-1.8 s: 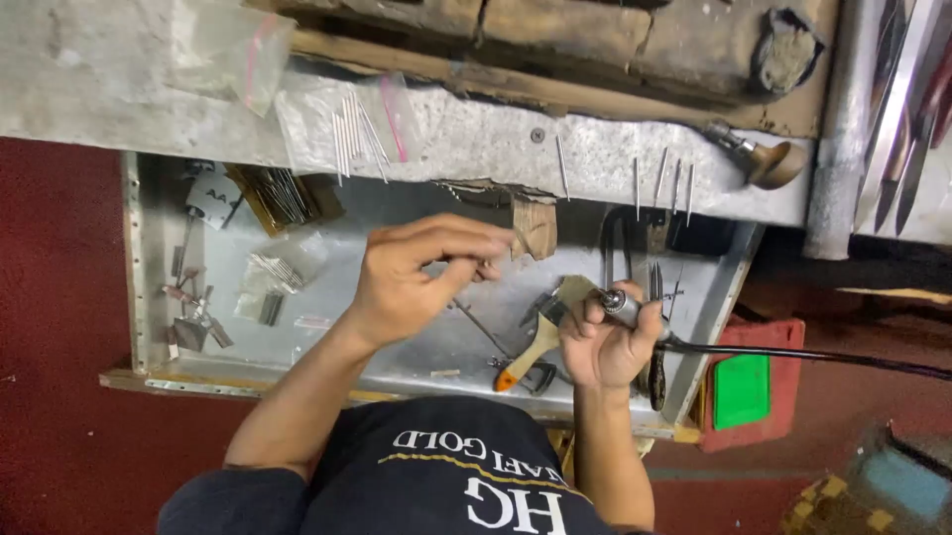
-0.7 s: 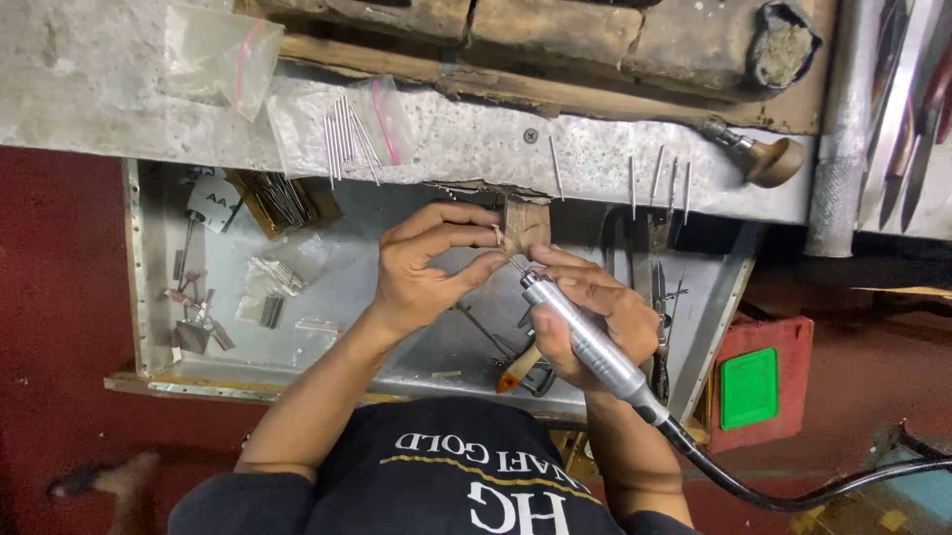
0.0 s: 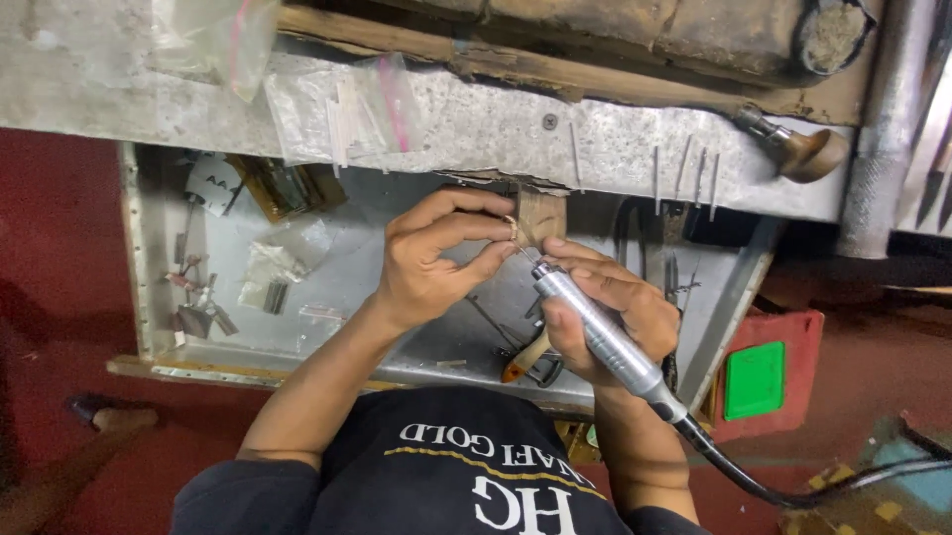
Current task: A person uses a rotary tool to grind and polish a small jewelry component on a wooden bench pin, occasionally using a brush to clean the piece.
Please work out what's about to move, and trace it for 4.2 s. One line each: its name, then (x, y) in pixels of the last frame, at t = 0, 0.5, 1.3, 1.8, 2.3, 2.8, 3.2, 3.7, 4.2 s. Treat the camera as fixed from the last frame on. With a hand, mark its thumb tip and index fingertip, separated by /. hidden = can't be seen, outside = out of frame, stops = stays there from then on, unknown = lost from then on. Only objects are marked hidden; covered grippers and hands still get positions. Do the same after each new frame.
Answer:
left hand: (511, 236)/(517, 228) (509, 240)/(502, 201) (519, 239)/(514, 226) stops

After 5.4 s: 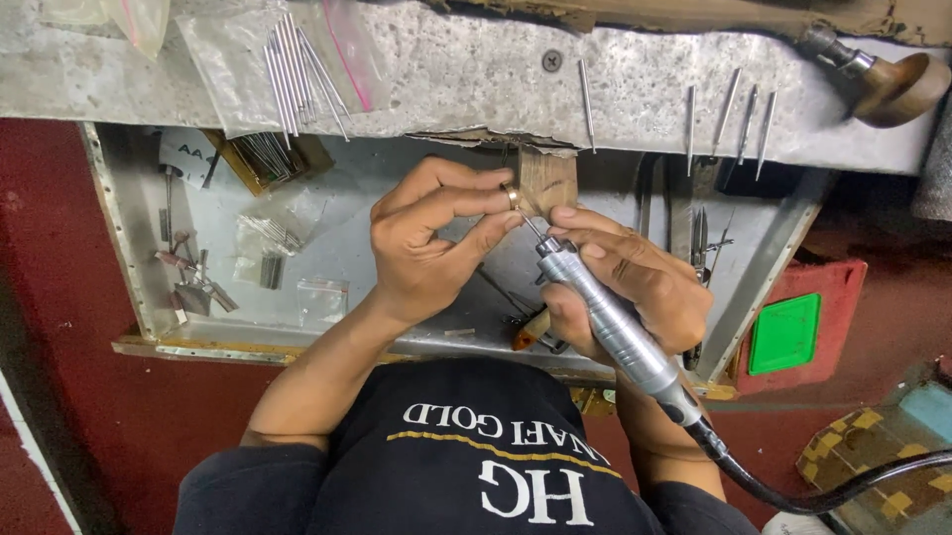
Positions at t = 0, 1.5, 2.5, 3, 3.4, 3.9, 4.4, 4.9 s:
silver rotary tool handpiece: (614, 327) (617, 327) (653, 259) (641, 207) stops
small gold ring: (512, 196) (512, 197) (512, 189) (501, 213) (520, 206) stops
graver with round wooden handle: (881, 79) (881, 79) (881, 79) (881, 79) (881, 79) (898, 82) (912, 61) (930, 35)
left hand: (519, 212)/(511, 192) (516, 211)/(510, 192) (513, 197)/(508, 186) (507, 222)/(495, 206) (512, 200)/(514, 190) (518, 206)/(518, 184) (517, 210)/(516, 187) (514, 211)/(510, 182)
right hand: (545, 289)/(580, 264) (546, 292)/(571, 251) (644, 238)/(622, 254) (630, 240)/(619, 222) (718, 192)/(765, 177) (758, 150)/(761, 155) outside outside

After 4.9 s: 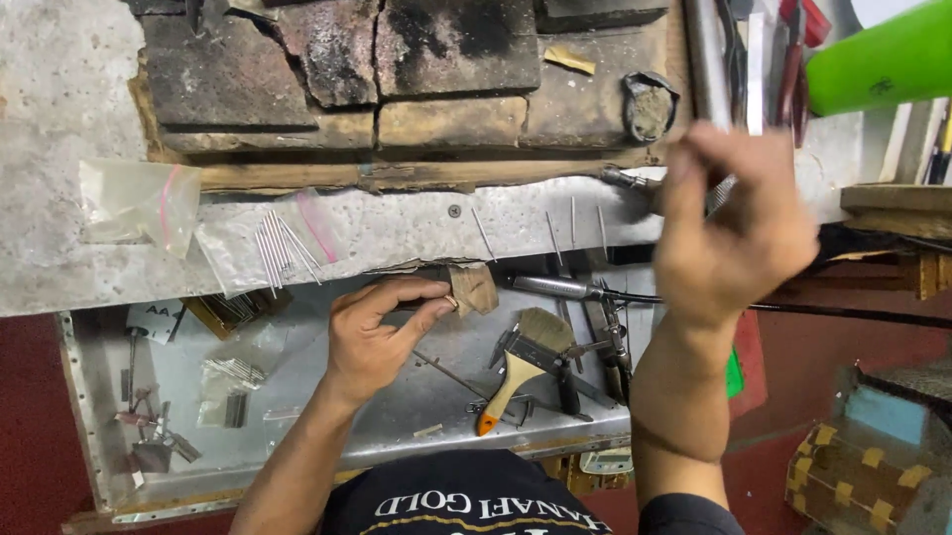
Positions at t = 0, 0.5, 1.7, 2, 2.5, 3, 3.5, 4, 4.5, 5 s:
thin steel bur: hidden hidden (524, 209) (524, 209) (524, 209) (534, 212) (501, 324) (480, 314) stops
right hand: (687, 139)/(689, 138) (536, 203)/(545, 187) (530, 203)/(537, 185) (529, 200)/(537, 185) (529, 200)/(536, 185) (543, 210)/(550, 195) (503, 330)/(512, 321) (486, 317)/(490, 308) (476, 316)/(481, 307) (473, 317)/(478, 309)

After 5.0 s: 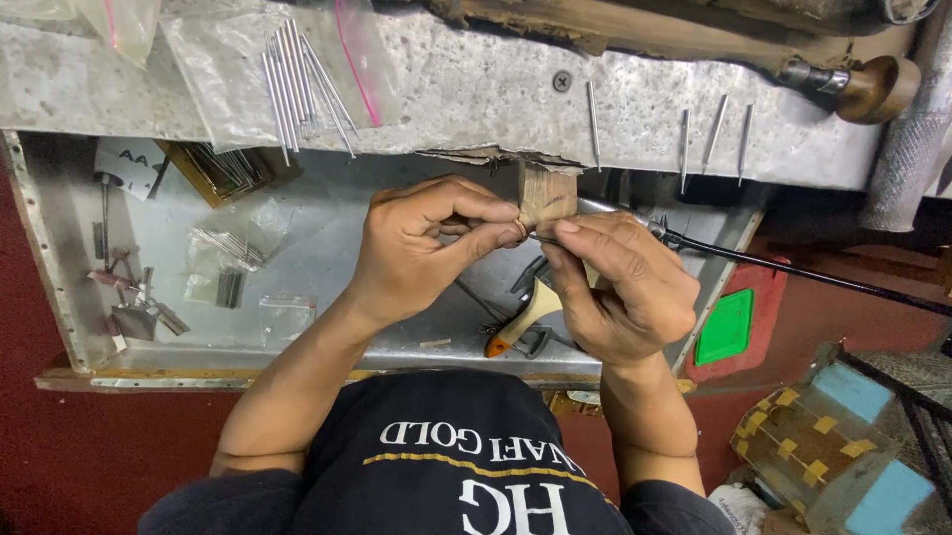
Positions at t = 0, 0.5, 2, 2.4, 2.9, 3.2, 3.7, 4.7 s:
small gold ring: (522, 229) (516, 234) (755, 467) (755, 472) (737, 433) (729, 424) (710, 254) (688, 52)
left hand: (517, 229)/(516, 209) (512, 231)/(514, 212) (740, 494)/(742, 473) (722, 484)/(741, 485) (721, 443)/(742, 456) (706, 431)/(734, 436) (572, 282)/(576, 217) (484, 268)/(490, 240)
right hand: (546, 239)/(555, 231) (555, 256)/(563, 243) (775, 433)/(821, 480) (767, 496)/(803, 508) (755, 427)/(768, 439) (753, 419)/(760, 438) (754, 192)/(758, 175) (764, 63)/(724, 67)

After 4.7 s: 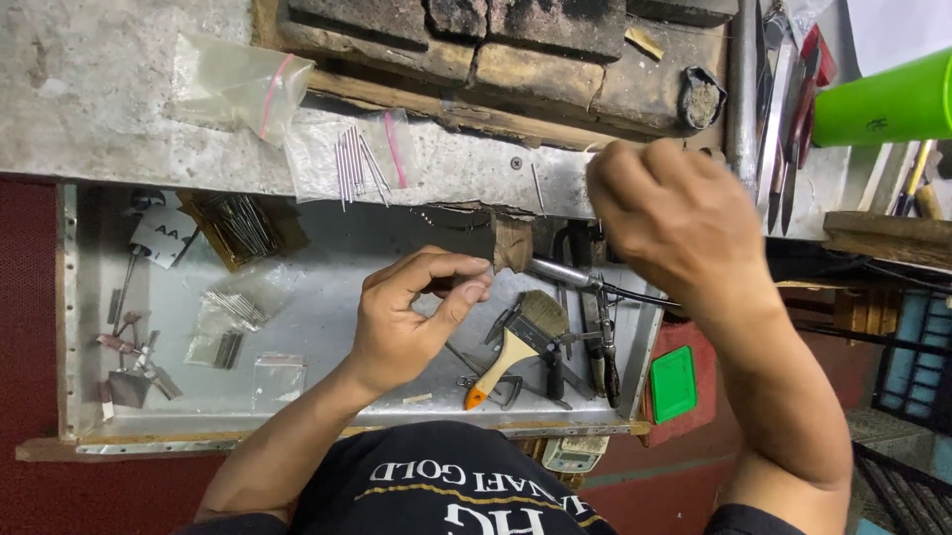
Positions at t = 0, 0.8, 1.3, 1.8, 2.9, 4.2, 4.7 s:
small gold ring: (592, 150) (580, 164) (579, 166) (576, 177) (589, 168) (595, 179) (607, 170)
left hand: (480, 287)/(483, 266) (481, 282)/(484, 268) (480, 281)/(486, 267) (483, 285)/(486, 271) (494, 289)/(492, 271) (580, 181)/(582, 142) (584, 184)/(590, 136)
right hand: (635, 155)/(614, 158) (615, 165)/(616, 161) (586, 174)/(593, 154) (578, 184)/(593, 174) (597, 163)/(609, 157) (647, 189)/(654, 176) (622, 166)/(623, 160)

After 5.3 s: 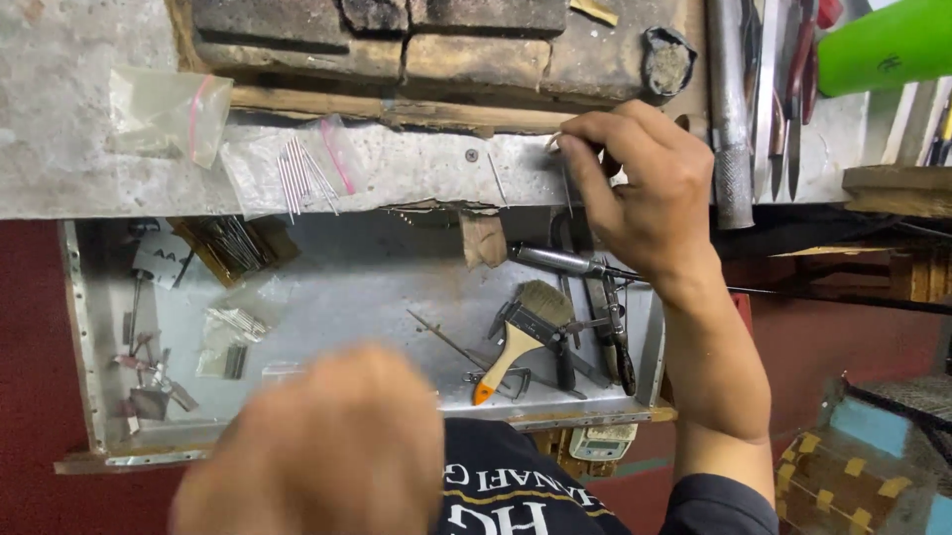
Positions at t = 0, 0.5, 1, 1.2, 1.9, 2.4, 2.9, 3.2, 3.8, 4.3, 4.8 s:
silver rotary tool handpiece: (559, 260) (559, 260) (559, 260) (559, 260) (559, 260) (557, 258) (638, 330) (639, 370) (548, 338) stops
small gold ring: (553, 143) (543, 226) (532, 309) (504, 328) (429, 293) (445, 306) (437, 273) (445, 253) stops
left hand: (350, 332)/(363, 369) (449, 316)/(463, 326) (487, 344)/(532, 362) (509, 337)/(537, 345) (436, 297)/(426, 278) (452, 308)/(441, 300) (436, 273)/(446, 259) (450, 265)/(441, 243) (459, 261)/(452, 253) stops
right hand: (568, 131)/(571, 130) (587, 163)/(590, 163) (538, 297)/(536, 291) (516, 311)/(511, 308) (662, 208)/(661, 218) (547, 270)/(559, 261) (652, 334)/(647, 311) (655, 399)/(616, 373) (500, 322)/(509, 303) (494, 319)/(506, 293) (492, 320)/(502, 292)

